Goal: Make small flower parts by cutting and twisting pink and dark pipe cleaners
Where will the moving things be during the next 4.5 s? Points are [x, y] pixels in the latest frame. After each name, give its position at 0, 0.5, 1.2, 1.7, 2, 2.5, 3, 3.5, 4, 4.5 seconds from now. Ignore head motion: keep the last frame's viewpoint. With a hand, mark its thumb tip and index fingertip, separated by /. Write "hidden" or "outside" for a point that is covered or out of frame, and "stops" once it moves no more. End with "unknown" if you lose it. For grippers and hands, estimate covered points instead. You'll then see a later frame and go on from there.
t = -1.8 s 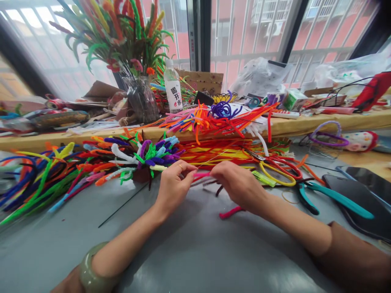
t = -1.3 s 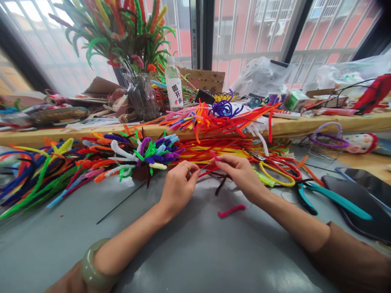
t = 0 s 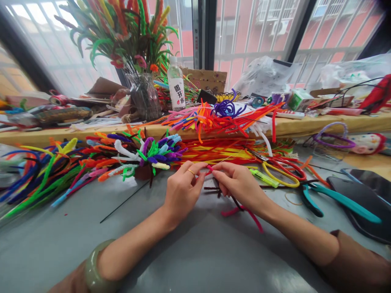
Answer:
long pink pipe cleaner: [235, 198] [233, 203] [225, 192] [218, 195] [213, 187] [210, 181] [209, 177] [215, 191] [214, 185] [210, 177]
thin silver metal rod: [216, 164] [217, 164] [217, 164] [182, 184] [160, 197] [222, 177] [214, 173] [221, 177] [229, 182] [219, 170]
left hand: [204, 174]/[208, 166] [205, 177]/[210, 167] [206, 170]/[209, 172] [219, 197]/[220, 200] [211, 188]/[215, 193] [211, 180]/[211, 182] [205, 176]/[205, 181] [215, 195]/[215, 199] [213, 184]/[214, 188] [207, 174]/[205, 180]
right hand: [215, 171]/[210, 177] [213, 174]/[206, 176] [212, 177]/[210, 185] [219, 192]/[218, 194] [220, 182]/[217, 185] [213, 183]/[210, 188] [216, 183]/[213, 186] [219, 183]/[218, 189] [215, 187]/[215, 196] [219, 185]/[216, 192]

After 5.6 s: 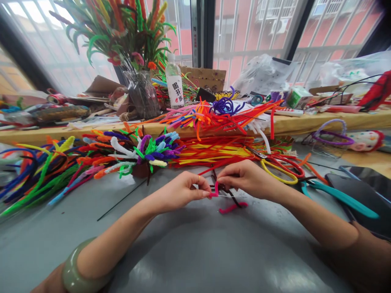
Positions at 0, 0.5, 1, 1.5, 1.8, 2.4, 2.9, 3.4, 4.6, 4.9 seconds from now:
long pink pipe cleaner: [216, 190] [212, 172] [211, 176] [211, 181] [218, 194] [215, 186] [209, 178] [213, 179] [215, 187] [211, 179]
thin silver metal rod: hidden [218, 166] [219, 171] [219, 175] [234, 207] [228, 187] [186, 190] [147, 194] hidden hidden
left hand: [213, 195]/[211, 200] [205, 175]/[206, 173] [207, 179]/[209, 179] [208, 176]/[207, 184] [219, 201]/[217, 209] [214, 185]/[214, 193] [203, 173]/[204, 179] [205, 181]/[206, 188] [212, 187]/[212, 194] [205, 180]/[205, 187]
right hand: [219, 181]/[219, 188] [222, 175]/[216, 179] [218, 179]/[214, 181] [214, 188]/[216, 197] [219, 186]/[217, 191] [218, 184]/[218, 192] [215, 190]/[215, 198] [222, 179]/[218, 184] [219, 186]/[218, 192] [222, 183]/[218, 186]

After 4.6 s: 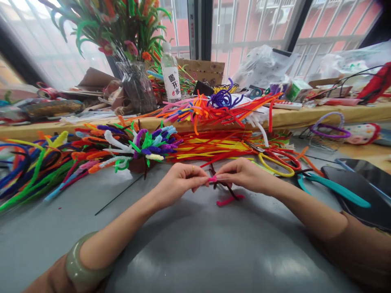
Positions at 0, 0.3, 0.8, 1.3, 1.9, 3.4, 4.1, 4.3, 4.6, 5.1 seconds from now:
long pink pipe cleaner: [213, 180] [209, 173] [208, 171] [214, 183] [209, 175] [213, 181] [212, 176] [212, 175] [213, 183] [209, 176]
left hand: [210, 180]/[209, 187] [202, 173]/[203, 181] [204, 172]/[204, 170] [211, 183]/[212, 188] [206, 171]/[207, 176] [212, 182]/[212, 188] [209, 175]/[207, 182] [211, 176]/[209, 178] [211, 182]/[211, 186] [207, 176]/[207, 181]

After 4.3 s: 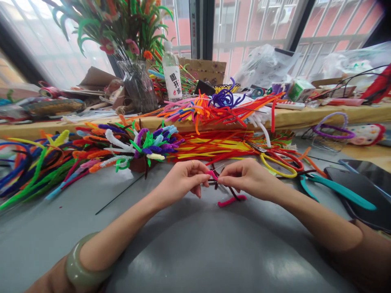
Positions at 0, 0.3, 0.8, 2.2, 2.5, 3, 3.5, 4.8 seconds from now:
long pink pipe cleaner: [213, 175] [215, 183] [211, 177] [212, 175] [217, 186] [213, 173] [213, 176] [213, 177]
left hand: [212, 176]/[211, 178] [213, 182]/[212, 186] [208, 177]/[209, 181] [208, 174]/[207, 181] [217, 188]/[213, 192] [209, 174]/[208, 180] [210, 176]/[212, 181] [209, 178]/[207, 185]

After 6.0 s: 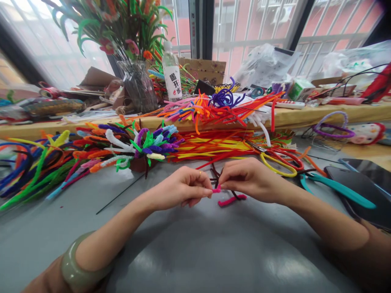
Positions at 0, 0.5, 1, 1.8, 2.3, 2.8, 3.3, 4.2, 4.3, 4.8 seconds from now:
long pink pipe cleaner: [216, 190] [213, 170] [215, 185] [212, 168] [213, 171] [212, 170] [212, 167] [212, 181] [210, 177] [215, 169]
thin silver metal rod: hidden hidden hidden hidden hidden hidden hidden [147, 187] [145, 187] [132, 190]
left hand: [215, 193]/[210, 197] [210, 172]/[206, 178] [213, 188]/[209, 193] [208, 172]/[207, 176] [209, 175]/[209, 179] [209, 175]/[210, 175] [209, 171]/[211, 170] [208, 181]/[203, 188] [207, 177]/[205, 183] [205, 174]/[208, 173]
right hand: [222, 187]/[221, 191] [219, 175]/[222, 181] [223, 178]/[216, 181] [220, 166]/[219, 168] [220, 169]/[218, 172] [216, 169]/[215, 172] [216, 172]/[214, 177] [221, 179]/[221, 184] [221, 176]/[221, 181] [220, 158]/[214, 173]

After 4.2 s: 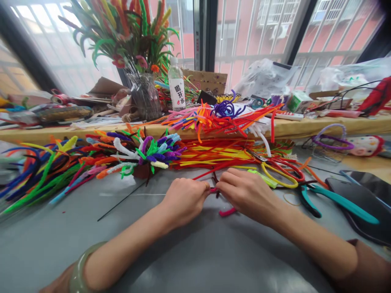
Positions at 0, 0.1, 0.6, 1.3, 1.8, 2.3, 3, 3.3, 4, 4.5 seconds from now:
long pink pipe cleaner: [213, 190] [211, 186] [216, 179] [218, 190] [218, 172] [218, 183] [217, 188] [222, 185] [235, 178] [240, 174]
short pink pipe cleaner coil: [229, 212] [229, 212] [229, 212] [229, 212] [229, 212] [229, 212] [229, 212] [229, 212] [225, 202] [221, 190]
thin silver metal rod: [150, 195] [148, 195] [135, 198] hidden hidden hidden hidden hidden hidden hidden
left hand: [209, 190]/[204, 197] [208, 186]/[206, 192] [207, 184]/[209, 183] [216, 193]/[214, 201] [205, 177]/[207, 180] [207, 184]/[212, 185] [214, 187]/[215, 193] [197, 176]/[200, 181] [224, 204]/[222, 207] [219, 199]/[216, 197]
right hand: [222, 189]/[223, 193] [223, 186]/[222, 190] [222, 169]/[216, 182] [220, 196]/[217, 196] [229, 167]/[230, 175] [225, 176]/[222, 174] [222, 185]/[217, 188] [253, 161]/[249, 164] [230, 174]/[224, 166] [236, 163]/[233, 157]

